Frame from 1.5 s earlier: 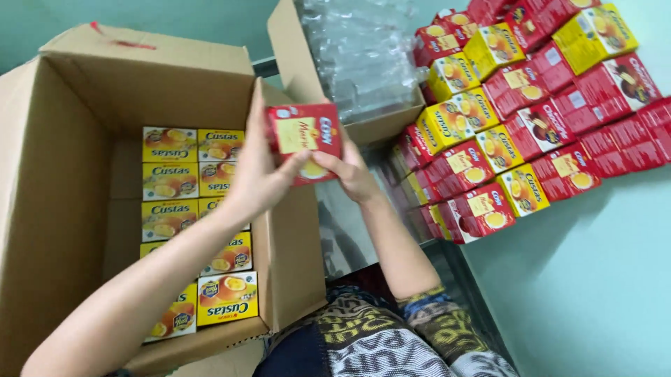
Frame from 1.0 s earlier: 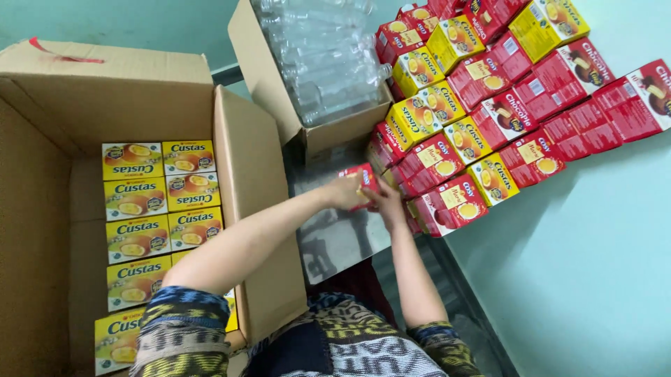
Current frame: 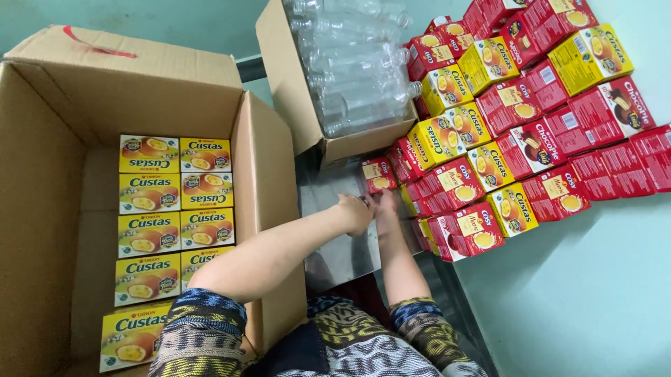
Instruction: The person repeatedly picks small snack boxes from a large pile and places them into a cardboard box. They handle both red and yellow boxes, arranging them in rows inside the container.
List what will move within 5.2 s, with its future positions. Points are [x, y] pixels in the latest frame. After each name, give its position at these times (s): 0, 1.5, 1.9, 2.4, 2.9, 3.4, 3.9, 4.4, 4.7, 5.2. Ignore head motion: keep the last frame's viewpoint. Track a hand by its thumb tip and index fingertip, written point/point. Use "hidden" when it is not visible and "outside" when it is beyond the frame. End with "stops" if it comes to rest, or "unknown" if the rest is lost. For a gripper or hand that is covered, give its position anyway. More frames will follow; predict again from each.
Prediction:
yellow Custas box: [132, 337] [132, 337] [132, 337] [132, 337] [136, 340] [134, 336] [144, 303] [163, 282] [154, 297] [171, 275]
left hand: [357, 222]/[370, 206] [177, 188]/[140, 177] [154, 211]/[135, 193] [185, 257]/[181, 236] [161, 341]/[162, 282] [152, 334]/[140, 292] [146, 277]/[124, 246] [150, 223]/[130, 203] [142, 225]/[116, 203] [163, 236]/[160, 236]
right hand: [383, 184]/[387, 189] [142, 161]/[157, 149] [156, 172]/[171, 158] [152, 193]/[164, 180] [176, 277]/[169, 257] [136, 352]/[166, 300] [152, 309]/[165, 263] [151, 273]/[157, 223] [155, 334]/[163, 269] [179, 212]/[169, 184]

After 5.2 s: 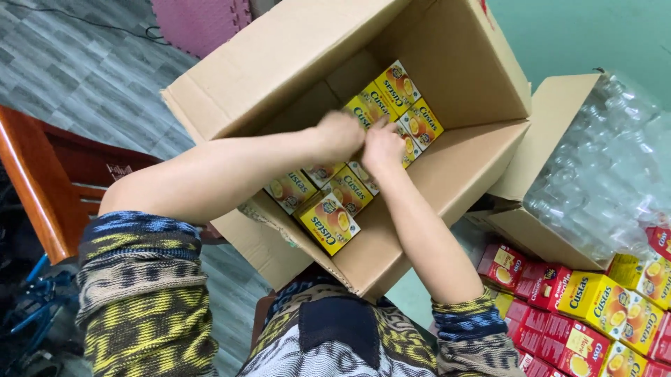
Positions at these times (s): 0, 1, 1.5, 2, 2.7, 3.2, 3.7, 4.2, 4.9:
yellow Custas box: [324, 172] [367, 149] [372, 139] [445, 160] [501, 299] [506, 288] [501, 309] [509, 313] [515, 322]
yellow Custas box: hidden [406, 113] [415, 110] [528, 138] [511, 329] [503, 317] [518, 328] [506, 359] [484, 353]
left hand: [349, 145]/[347, 144] [344, 159]/[373, 125] [372, 152]/[369, 97] [490, 130]/[487, 76] [522, 310]/[552, 261] [491, 298]/[543, 266] [481, 291]/[540, 292] [476, 325]/[523, 326] [482, 329]/[504, 336]
right hand: [369, 142]/[387, 120] [400, 130]/[434, 108] [399, 127]/[439, 116] [540, 165]/[527, 151] [489, 319]/[508, 330] [470, 317]/[494, 319] [508, 322]/[494, 315] [516, 369]/[502, 356] [476, 355]/[478, 369]

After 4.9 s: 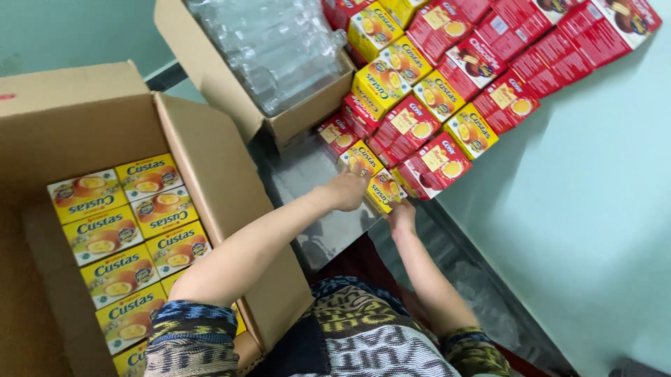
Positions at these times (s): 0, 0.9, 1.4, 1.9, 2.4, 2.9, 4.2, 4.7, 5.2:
yellow Custas box: [87, 195] [87, 195] [93, 197] [86, 195] [68, 174] [113, 141] [327, 130] stops
left hand: [354, 198]/[368, 176] [94, 179]/[74, 170] [79, 189]/[69, 189] [78, 195]/[53, 196] [67, 186]/[10, 153] [73, 143]/[40, 86] [309, 186]/[310, 167] [304, 165]/[304, 143] [167, 156]/[160, 154]
right hand: [386, 197]/[402, 195] [89, 178]/[80, 135] [101, 178]/[127, 161] [91, 183]/[118, 168] [75, 143]/[114, 146] [150, 156]/[133, 113] [348, 142]/[362, 141] [321, 133]/[331, 120] [154, 139]/[138, 106]

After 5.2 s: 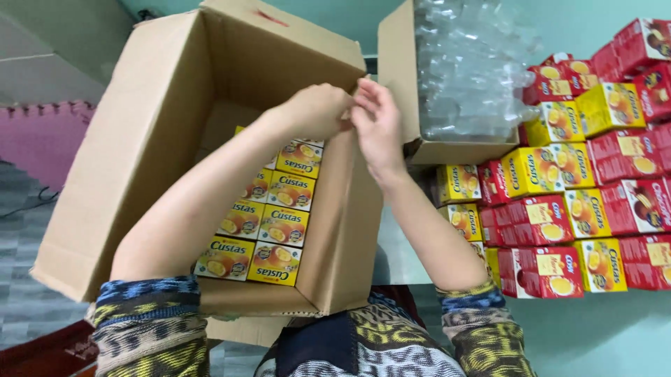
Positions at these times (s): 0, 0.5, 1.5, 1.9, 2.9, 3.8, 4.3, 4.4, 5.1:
yellow Custas box: [252, 141] [252, 141] [254, 146] [256, 148] [320, 74] [469, 205] [472, 219] [471, 219] [465, 213]
left hand: [352, 125]/[346, 120] [254, 125]/[243, 132] [264, 134]/[241, 126] [258, 146]/[246, 127] [300, 54]/[310, 25] [436, 221]/[455, 194] [435, 230]/[448, 207] [436, 225]/[448, 202] [354, 152]/[370, 112]
right hand: [355, 108]/[363, 79] [251, 115]/[264, 107] [267, 119]/[282, 116] [271, 119]/[284, 117] [328, 107]/[358, 65] [486, 211]/[478, 221] [474, 231]/[487, 240] [471, 228]/[487, 236] [376, 132]/[394, 103]

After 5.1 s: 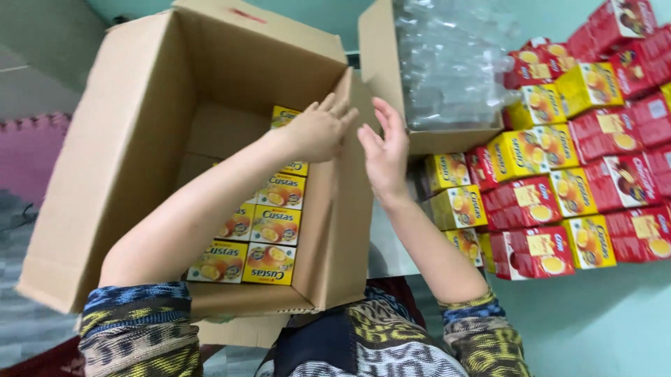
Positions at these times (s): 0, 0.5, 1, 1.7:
left hand: [341, 153]/[354, 111] [277, 121]/[267, 118] [295, 124]/[281, 123] [274, 101]/[261, 85]
right hand: [361, 131]/[377, 101] [261, 102]/[279, 86] [283, 99]/[302, 94] [297, 97]/[299, 104]

